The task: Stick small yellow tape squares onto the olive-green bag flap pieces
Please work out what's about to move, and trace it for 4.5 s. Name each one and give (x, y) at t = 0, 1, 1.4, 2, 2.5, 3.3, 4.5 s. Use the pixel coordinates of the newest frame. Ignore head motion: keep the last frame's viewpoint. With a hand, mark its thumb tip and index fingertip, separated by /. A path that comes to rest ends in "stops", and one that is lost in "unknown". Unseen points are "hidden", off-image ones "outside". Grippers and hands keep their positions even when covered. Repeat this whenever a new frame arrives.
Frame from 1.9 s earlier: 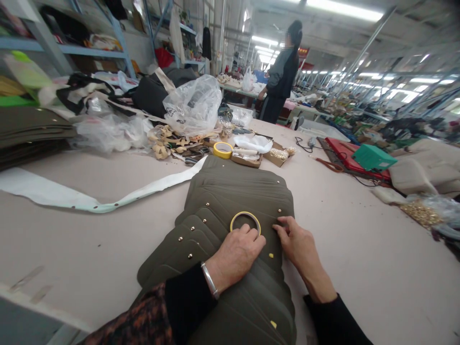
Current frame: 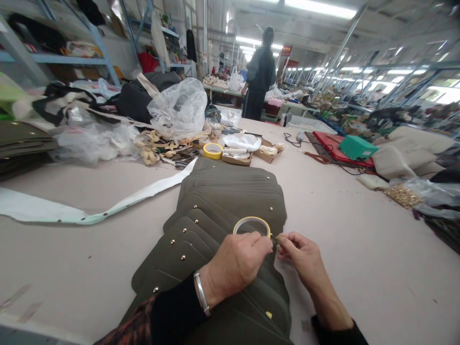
thin yellow tape roll: (252, 231) (237, 217) (239, 218) (245, 228) (243, 223) (241, 220) (249, 228)
left hand: (263, 247)/(261, 252) (251, 232)/(252, 236) (253, 233)/(253, 237) (259, 242)/(266, 223) (260, 239)/(259, 245) (254, 239)/(254, 242) (264, 242)/(272, 222)
right hand: (278, 236)/(277, 243) (276, 238)/(270, 239) (272, 238)/(270, 245) (268, 243)/(260, 241) (268, 236)/(266, 239) (273, 217)/(275, 211) (273, 241)/(265, 239)

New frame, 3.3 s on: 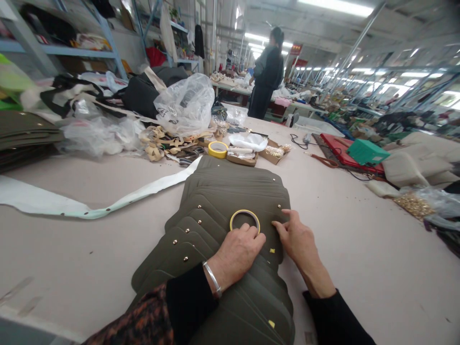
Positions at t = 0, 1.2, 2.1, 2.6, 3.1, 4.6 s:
thin yellow tape roll: (245, 223) (254, 232) (246, 213) (245, 219) (246, 219) (255, 228)
small yellow tape square: hidden hidden (284, 238) (278, 247) (278, 247) hidden
left hand: (257, 244)/(258, 246) (269, 248)/(278, 228) (259, 228)/(259, 230) (258, 235)/(259, 238) (258, 235)/(258, 238) (272, 242)/(269, 246)
right hand: (278, 222)/(280, 216) (279, 248)/(270, 246) (285, 237)/(284, 241) (281, 248)/(279, 254) (287, 247)/(283, 243) (278, 244)/(275, 247)

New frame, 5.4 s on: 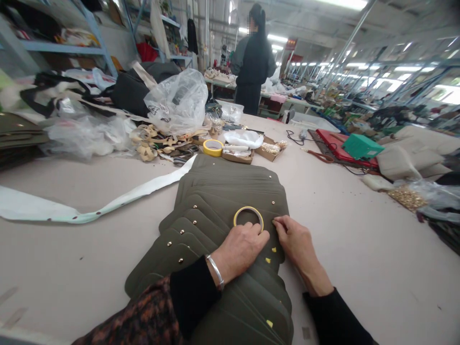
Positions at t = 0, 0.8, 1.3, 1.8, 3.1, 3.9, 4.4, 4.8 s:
left hand: (260, 240)/(260, 244) (265, 235)/(262, 238) (269, 241)/(279, 221) (268, 240)/(269, 243) (255, 233)/(256, 236) (263, 234)/(267, 232) (267, 242)/(276, 227) (269, 239)/(267, 245)
right hand: (277, 222)/(276, 221) (276, 234)/(274, 238) (279, 241)/(272, 235) (280, 245)/(273, 246) (276, 236)/(273, 229) (275, 246)/(275, 256) (277, 242)/(269, 243) (275, 240)/(272, 243)

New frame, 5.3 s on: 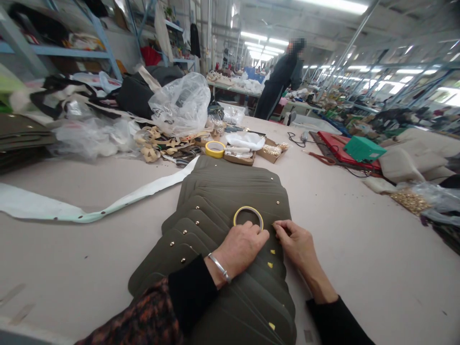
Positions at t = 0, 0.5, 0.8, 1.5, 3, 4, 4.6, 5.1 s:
thin yellow tape roll: (248, 220) (247, 221) (247, 220) (253, 223) (247, 217) (248, 215) (261, 224) (262, 225)
left hand: (261, 239)/(261, 242) (258, 237)/(259, 240) (260, 235)/(261, 237) (270, 240)/(277, 222) (258, 233)/(260, 234) (265, 229)/(265, 233) (273, 235)/(286, 216) (275, 243)/(283, 232)
right hand: (276, 226)/(274, 226) (281, 227)/(279, 224) (276, 223)/(271, 225) (277, 239)/(268, 235) (281, 227)/(279, 226) (283, 237)/(279, 243) (293, 239)/(285, 232) (284, 244)/(278, 246)

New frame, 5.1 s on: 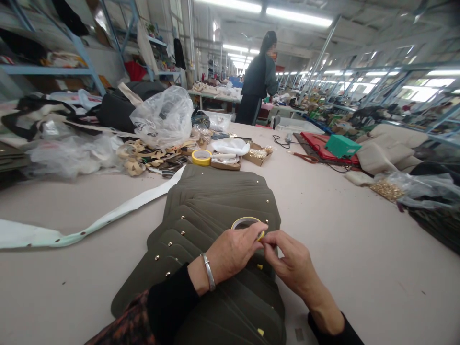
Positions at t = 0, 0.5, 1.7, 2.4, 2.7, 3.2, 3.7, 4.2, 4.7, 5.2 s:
thin yellow tape roll: (247, 228) (247, 226) (241, 222) (244, 224) (247, 224) (252, 226) (240, 219) (241, 220) (245, 216) (247, 225)
left hand: (261, 244)/(268, 233) (262, 237)/(260, 243) (251, 237)/(253, 241) (260, 235)/(265, 217) (261, 239)/(265, 235) (265, 240)/(262, 244) (254, 234)/(253, 236) (254, 232)/(254, 234) (257, 232)/(257, 234) (261, 237)/(267, 222)
right hand: (269, 244)/(263, 247) (270, 231)/(269, 236) (268, 224)/(264, 226) (268, 237)/(262, 232) (269, 241)/(264, 243) (276, 231)/(277, 236) (273, 228)/(272, 233) (279, 229)/(276, 228) (274, 234)/(272, 242) (269, 238)/(261, 238)

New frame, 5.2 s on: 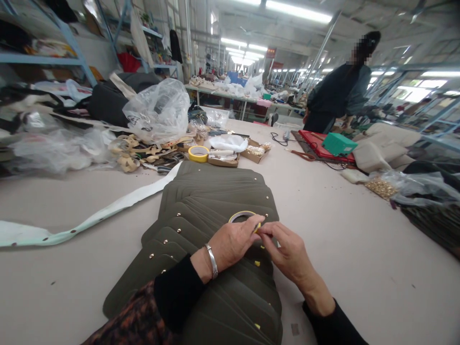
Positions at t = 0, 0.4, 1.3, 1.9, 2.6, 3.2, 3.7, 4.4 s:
left hand: (258, 234)/(264, 219) (259, 232)/(258, 236) (252, 236)/(252, 238) (252, 235)/(252, 238) (256, 233)/(255, 236) (261, 235)/(266, 218) (260, 232)/(258, 237) (253, 232)/(252, 233)
right hand: (266, 235)/(258, 235) (266, 235)/(263, 238) (268, 218)/(267, 221) (271, 217)/(272, 211) (267, 229)/(267, 236) (266, 235)/(259, 235) (268, 236)/(266, 240) (276, 220)/(275, 227)

